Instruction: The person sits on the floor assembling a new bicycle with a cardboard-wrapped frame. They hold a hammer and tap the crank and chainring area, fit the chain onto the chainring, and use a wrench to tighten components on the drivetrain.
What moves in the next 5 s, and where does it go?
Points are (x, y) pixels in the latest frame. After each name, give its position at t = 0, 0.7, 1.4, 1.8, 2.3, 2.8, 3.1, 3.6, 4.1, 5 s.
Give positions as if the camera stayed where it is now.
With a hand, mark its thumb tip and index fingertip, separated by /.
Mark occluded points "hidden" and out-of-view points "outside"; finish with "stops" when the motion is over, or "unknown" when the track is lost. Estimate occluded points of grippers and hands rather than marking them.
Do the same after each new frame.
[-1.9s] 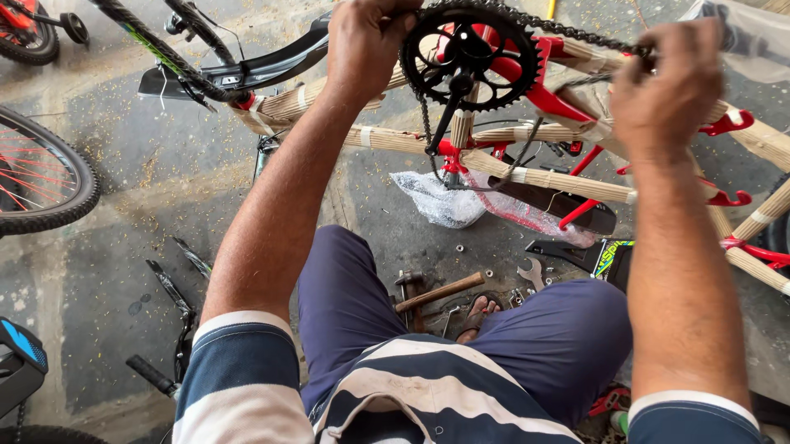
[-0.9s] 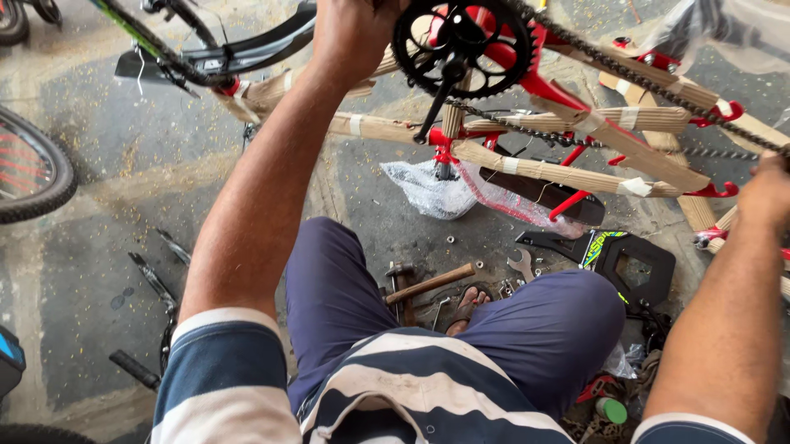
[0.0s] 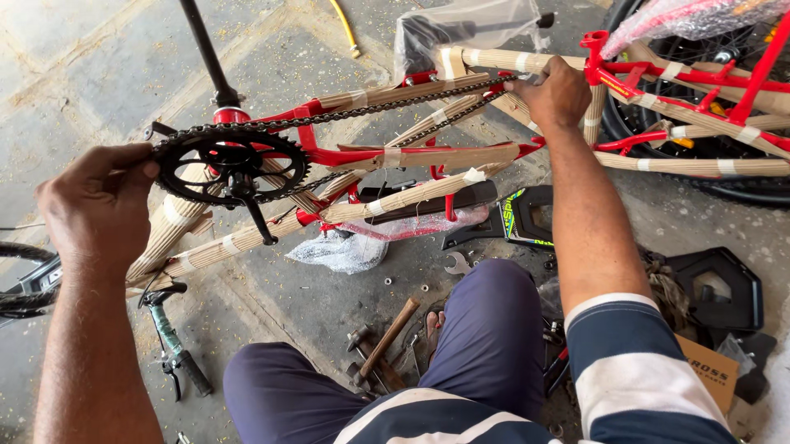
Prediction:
bicycle chain: (346, 113) (346, 103) (301, 218) (350, 208) (343, 224) (333, 273) (330, 281) (329, 286) stops
left hand: (150, 167)/(145, 156) (203, 140)/(208, 128) (145, 262)/(155, 254) (86, 337)/(96, 332) (328, 364)/(323, 347) (373, 363)/(360, 355) (381, 362)/(358, 358) (386, 363)/(363, 357) (391, 370)/(372, 363) (383, 344)/(382, 334)
right hand: (500, 84)/(539, 76) (459, 85)/(463, 70) unknown

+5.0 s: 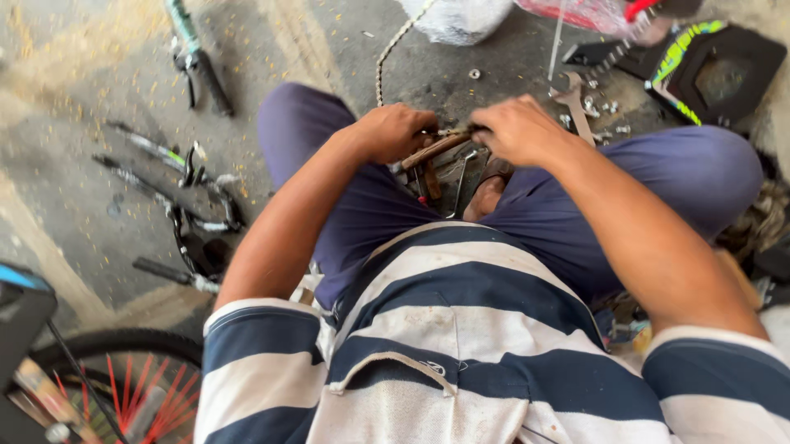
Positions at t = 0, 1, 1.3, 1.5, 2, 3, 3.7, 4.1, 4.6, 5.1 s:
bicycle chain: (393, 47) (389, 35) (389, 41) (385, 51) (388, 69) (441, 78) (439, 75) (438, 75) (440, 73) (444, 72)
large hammer with long wooden handle: (432, 150) (461, 138) (496, 107) (504, 101) stops
small hammer with dark wooden handle: (427, 176) (427, 176) (427, 176) (427, 176) (427, 176) (478, 106) (479, 107) (487, 113) (481, 94) (473, 106)
left hand: (430, 140)/(431, 129) (429, 93)/(432, 92) (429, 87)/(430, 88) (421, 100)/(423, 101) (430, 116)/(431, 118) (453, 120)/(453, 123) (450, 104)/(450, 104) (454, 103)/(454, 104) stops
right hand: (475, 138)/(480, 130) (412, 178)/(418, 172) (453, 148)/(468, 144) (468, 140)/(488, 134) (413, 151)/(421, 145) (460, 116)/(481, 85) (458, 118)/(479, 106) (476, 111)/(484, 120) (469, 96)/(482, 89) (460, 103)/(480, 98)

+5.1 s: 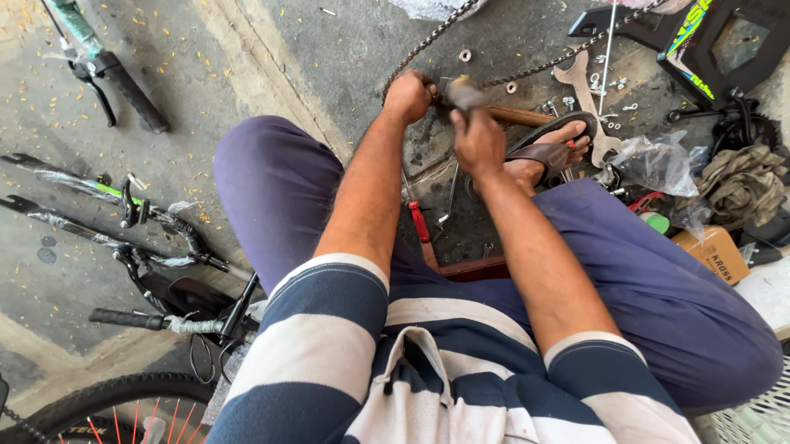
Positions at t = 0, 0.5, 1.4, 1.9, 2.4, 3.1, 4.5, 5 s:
bicycle chain: (422, 46) (428, 40) (402, 36) (402, 0) outside (374, 4) (374, 6) (388, 21)
small hammer with dark wooden handle: (469, 106) (481, 95) (459, 109) (424, 153) (434, 184) stops
left hand: (443, 81)/(441, 80) (443, 83)/(440, 82) (418, 86)/(419, 87) (410, 79)/(411, 80) (408, 75)/(407, 76) (401, 82)/(403, 85) (399, 87)/(399, 89) (410, 85)/(409, 90)
right hand: (449, 92)/(469, 82) (458, 78)/(478, 65) (432, 104)/(460, 77) (395, 159)/(419, 140) (478, 87)/(487, 88) (597, 83)/(603, 82) (559, 57)/(561, 49) (564, 45)/(575, 26)

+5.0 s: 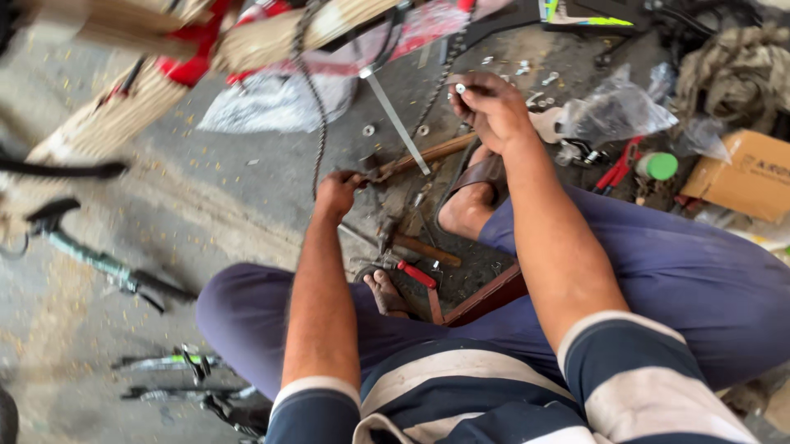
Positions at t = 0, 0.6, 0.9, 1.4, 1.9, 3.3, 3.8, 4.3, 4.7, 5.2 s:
bicycle chain: (322, 130) (366, 124) (369, 128) (363, 132) (362, 131) (375, 122) (373, 124) (370, 128) stops
small hammer with dark wooden handle: (411, 244) (411, 244) (411, 244) (411, 244) (411, 244) (423, 224) (406, 178) (404, 156) (420, 166) (411, 169)
small silver nut: (460, 89) (428, 157) hidden hidden hidden (417, 154) hidden hidden hidden hidden
left hand: (366, 164)/(369, 167) (396, 152)/(394, 152) (399, 150)/(398, 150) (398, 150)/(398, 148) (399, 150)/(398, 149) (403, 149)/(400, 148) stops
right hand: (450, 76)/(449, 57) (389, 158)/(379, 148) (389, 172)/(382, 160) (386, 163)/(385, 153) (385, 162)/(374, 146) (416, 221)/(424, 208) (390, 161)/(409, 150) (395, 166)/(406, 132) (407, 176)/(419, 149) (411, 155)/(422, 156)

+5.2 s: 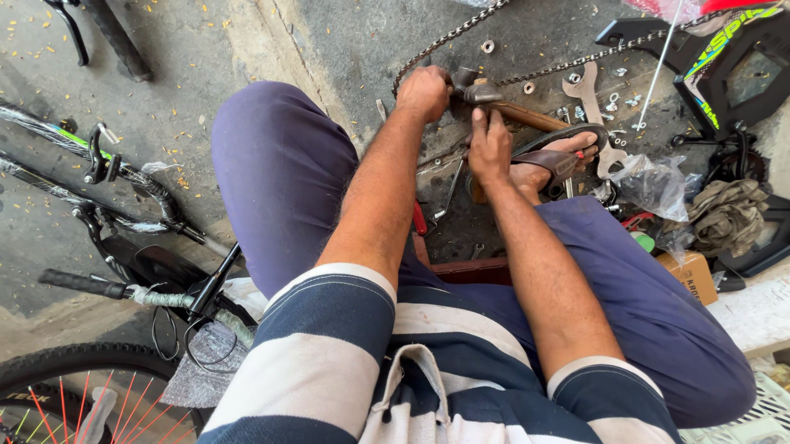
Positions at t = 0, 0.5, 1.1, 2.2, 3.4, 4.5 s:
small hammer with dark wooden handle: (480, 109) (489, 112) (495, 94) (483, 98) (507, 105) (487, 114)
left hand: (454, 86)/(451, 80) (459, 89)/(457, 84) (458, 94)/(458, 97) (457, 95)/(448, 85) (449, 93)/(443, 77) (462, 96)/(459, 88)
right hand: (475, 95)/(474, 104) (479, 98)/(491, 107) (468, 102)/(503, 65) (460, 102)/(488, 91) (496, 109)/(496, 106) (483, 101)/(483, 107)

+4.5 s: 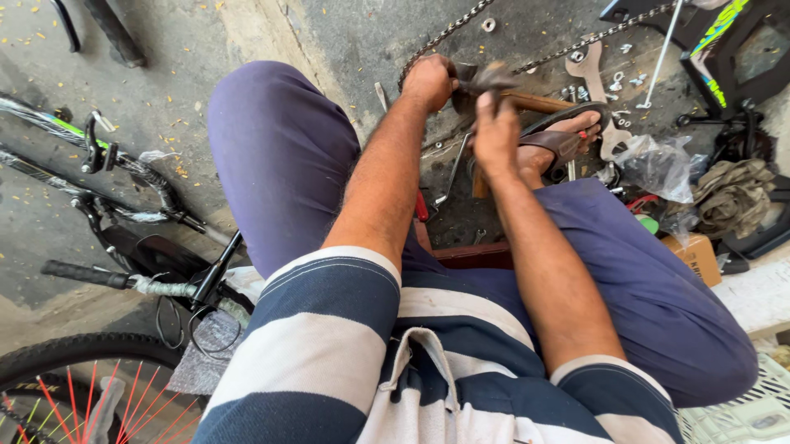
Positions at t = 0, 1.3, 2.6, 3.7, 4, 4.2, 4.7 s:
bicycle chain: (442, 36) (447, 31) (443, 27) (453, 21) (454, 22) (454, 22) (456, 33)
small hammer with dark wooden handle: (488, 96) (421, 158) (416, 160) (429, 177) stops
right hand: (484, 84)/(483, 90) (412, 162)/(429, 145) (406, 161)/(425, 145) (452, 82)/(467, 78) (454, 83)/(468, 76) (451, 81)/(469, 77) (469, 93)/(473, 82)

